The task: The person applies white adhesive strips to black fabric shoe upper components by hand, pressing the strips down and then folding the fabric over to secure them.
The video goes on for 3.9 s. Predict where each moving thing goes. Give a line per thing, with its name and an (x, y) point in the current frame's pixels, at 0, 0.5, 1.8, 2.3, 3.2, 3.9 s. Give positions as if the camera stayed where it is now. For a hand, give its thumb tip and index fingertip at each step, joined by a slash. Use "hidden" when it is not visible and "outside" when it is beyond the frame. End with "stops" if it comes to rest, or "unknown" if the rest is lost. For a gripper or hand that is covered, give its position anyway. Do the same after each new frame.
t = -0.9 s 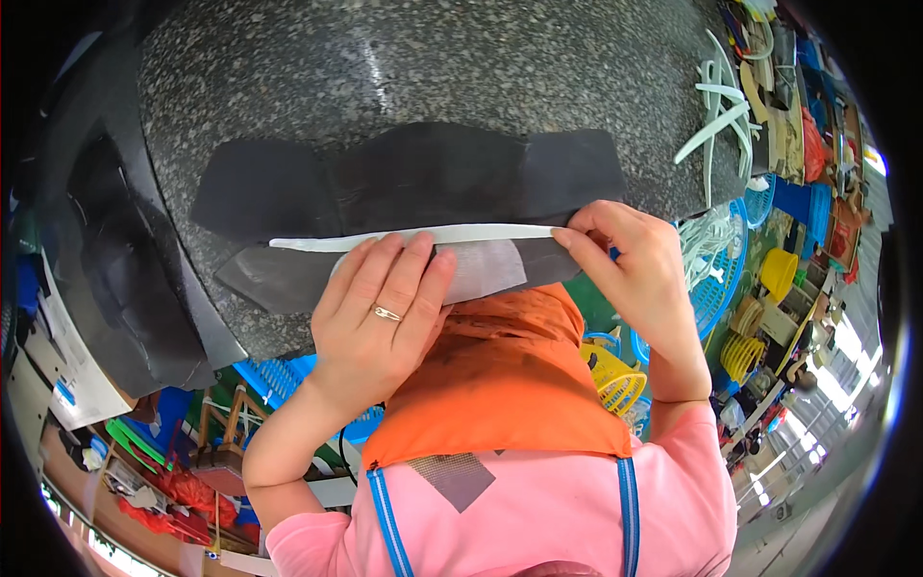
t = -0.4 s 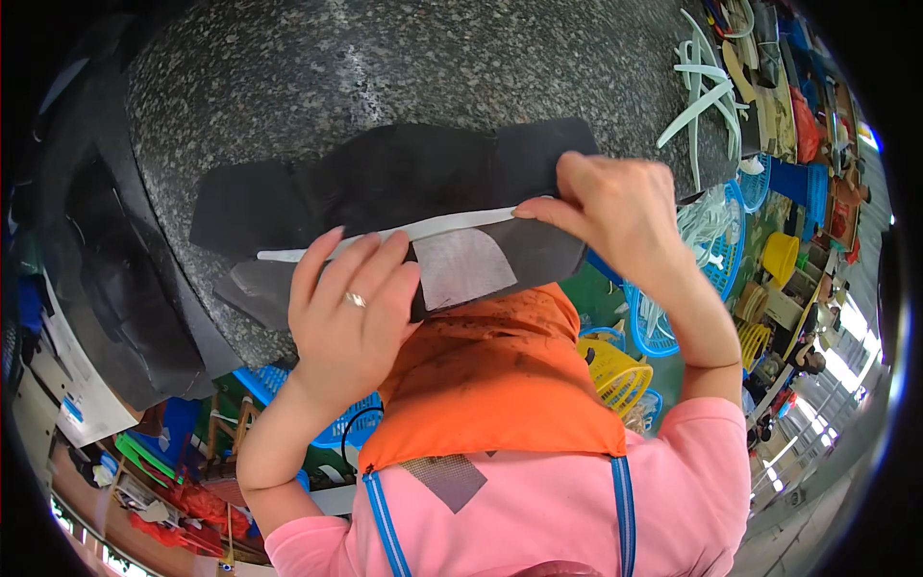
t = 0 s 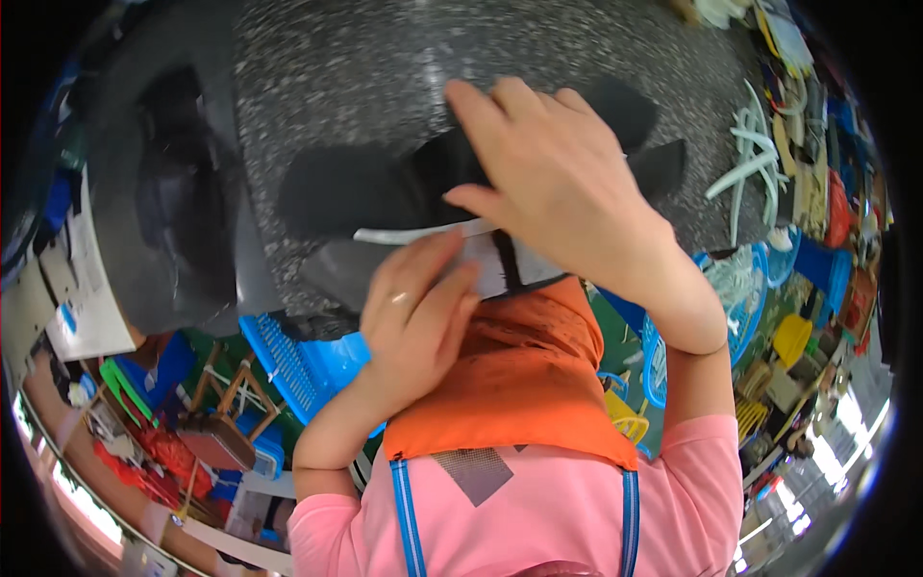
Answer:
black fabric shoe upper: (440, 195) (473, 237) (498, 222) (504, 209) (504, 222) (297, 125)
left hand: (471, 294)/(471, 264) (383, 288)/(350, 234) (524, 277)/(540, 244) (533, 275)/(550, 245) (494, 290)/(505, 252) (297, 204)/(232, 142)
right hand: (478, 205)/(463, 128) (491, 306)/(467, 282) (607, 197)/(611, 164) (604, 224)/(606, 177) (540, 280)/(543, 263) (505, 226)/(482, 224)

